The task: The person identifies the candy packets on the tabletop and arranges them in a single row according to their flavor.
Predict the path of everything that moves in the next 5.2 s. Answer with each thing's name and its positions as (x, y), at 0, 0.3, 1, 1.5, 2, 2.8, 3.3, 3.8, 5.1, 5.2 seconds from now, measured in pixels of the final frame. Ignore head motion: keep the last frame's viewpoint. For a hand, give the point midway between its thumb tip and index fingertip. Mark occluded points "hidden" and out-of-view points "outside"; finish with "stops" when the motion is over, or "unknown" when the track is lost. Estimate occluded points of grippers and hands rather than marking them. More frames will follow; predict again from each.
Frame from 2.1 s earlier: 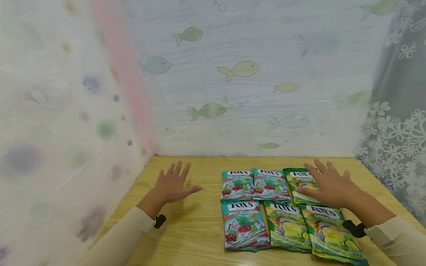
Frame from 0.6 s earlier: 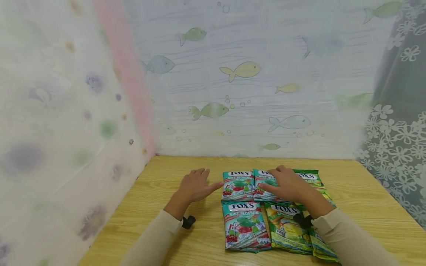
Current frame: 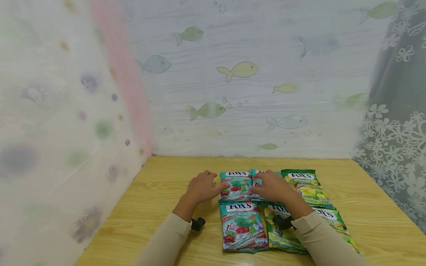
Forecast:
teal Fox's Mint Blossom candy packet: (236, 186) (236, 186) (235, 185) (236, 185) (236, 185) (235, 183) (233, 177) (227, 171) (202, 161) (199, 162)
left hand: (221, 180) (222, 179) (221, 184) (222, 187) (224, 186) (223, 180) (221, 176) (214, 169) (188, 161) (186, 161)
right hand: (249, 184) (246, 185) (247, 191) (246, 190) (246, 195) (244, 187) (245, 186) (236, 178) (213, 167) (211, 167)

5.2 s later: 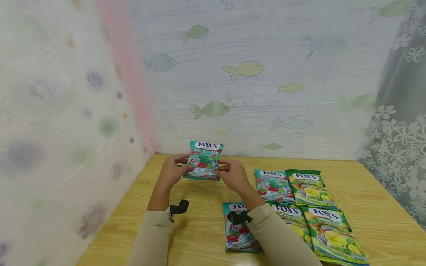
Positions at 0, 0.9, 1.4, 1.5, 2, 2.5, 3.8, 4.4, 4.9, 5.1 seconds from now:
teal Fox's Mint Blossom candy packet: (203, 160) (182, 159) (179, 164) (180, 167) (175, 173) (177, 172) stops
left hand: (190, 160) (170, 165) (166, 169) (165, 171) (161, 175) (165, 179) (163, 178) (162, 171) (173, 164) (175, 161)
right hand: (215, 166) (194, 172) (187, 178) (186, 179) (183, 183) (186, 183) (184, 183) (186, 181) (190, 176) (195, 174)

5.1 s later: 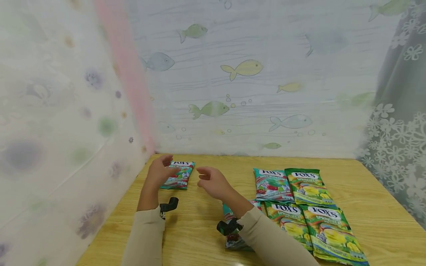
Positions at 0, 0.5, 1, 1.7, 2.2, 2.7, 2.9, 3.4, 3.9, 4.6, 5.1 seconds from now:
teal Fox's Mint Blossom candy packet: (273, 185) (273, 185) (273, 185) (273, 185) (273, 185) (273, 185) (270, 184) (270, 184) (266, 184) (261, 185) (262, 184)
left hand: (175, 161) (188, 158) (203, 158) (223, 165) (240, 167) (255, 173) (257, 174) (260, 179) (257, 179) stops
right hand: (194, 175) (206, 171) (224, 170) (252, 168) (270, 163) (277, 170) (279, 172) (279, 174) (273, 176) stops

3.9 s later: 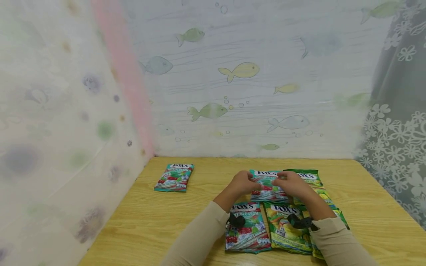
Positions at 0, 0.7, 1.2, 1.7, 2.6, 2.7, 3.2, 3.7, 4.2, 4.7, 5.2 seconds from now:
teal Fox's Mint Blossom candy packet: (268, 185) (263, 186) (264, 186) (262, 179) (249, 175) (247, 176) (237, 176) (229, 175) (217, 172) (208, 172) (204, 175)
left hand: (256, 182) (253, 186) (254, 183) (253, 176) (239, 171) (238, 171) (228, 171) (218, 170) (207, 169) (198, 168) (194, 171)
right hand: (272, 178) (270, 178) (270, 176) (268, 171) (257, 167) (256, 167) (247, 167) (239, 166) (227, 166) (218, 168) (212, 170)

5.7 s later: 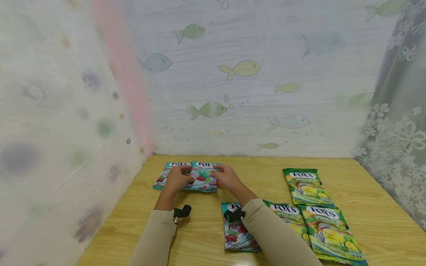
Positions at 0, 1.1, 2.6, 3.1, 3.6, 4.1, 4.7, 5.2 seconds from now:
teal Fox's Mint Blossom candy packet: (236, 231) (236, 231) (236, 231) (236, 231) (236, 231) (236, 231) (236, 231) (247, 228)
left hand: (192, 172) (190, 174) (187, 173) (192, 168) (204, 167) (221, 179) (224, 195) (225, 206)
right hand: (210, 170) (207, 175) (204, 176) (208, 174) (217, 175) (234, 181) (252, 192) (252, 199)

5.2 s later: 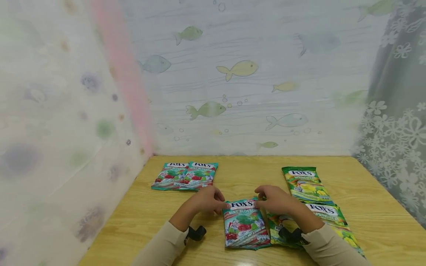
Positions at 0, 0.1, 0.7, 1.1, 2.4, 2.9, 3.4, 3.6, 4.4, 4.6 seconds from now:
teal Fox's Mint Blossom candy packet: (245, 224) (244, 224) (244, 222) (244, 219) (240, 206) (241, 200) (240, 198) (239, 195) (240, 183) (242, 180)
left hand: (225, 204) (225, 205) (225, 205) (226, 200) (228, 192) (224, 204) (224, 201) (223, 199) (226, 184) (226, 180)
right hand: (252, 198) (251, 199) (250, 198) (252, 194) (249, 185) (250, 180) (248, 189) (246, 195) (243, 193) (244, 188)

